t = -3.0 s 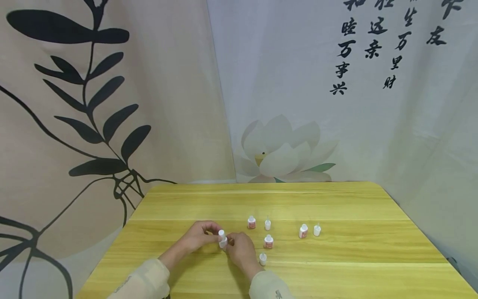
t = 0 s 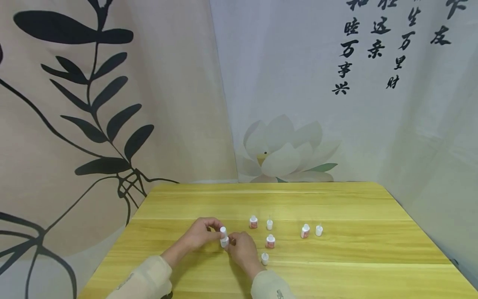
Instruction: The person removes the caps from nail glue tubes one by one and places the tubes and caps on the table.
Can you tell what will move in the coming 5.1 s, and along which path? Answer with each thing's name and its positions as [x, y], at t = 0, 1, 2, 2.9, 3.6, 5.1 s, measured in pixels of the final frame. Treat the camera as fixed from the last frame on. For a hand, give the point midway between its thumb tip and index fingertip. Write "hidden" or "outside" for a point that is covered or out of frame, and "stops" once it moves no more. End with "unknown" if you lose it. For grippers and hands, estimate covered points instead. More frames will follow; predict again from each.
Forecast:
white nail glue brush cap: [223, 231] [218, 227] [212, 227] stops
left hand: [220, 232] [216, 228] [210, 226] stops

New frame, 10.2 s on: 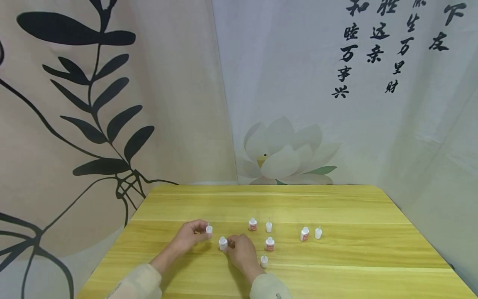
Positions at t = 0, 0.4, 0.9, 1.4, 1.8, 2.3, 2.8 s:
white nail glue brush cap: [209, 230] [208, 235] [209, 239] [209, 241] [209, 242] [209, 242] hidden
left hand: [207, 232] [206, 237] [207, 241] stops

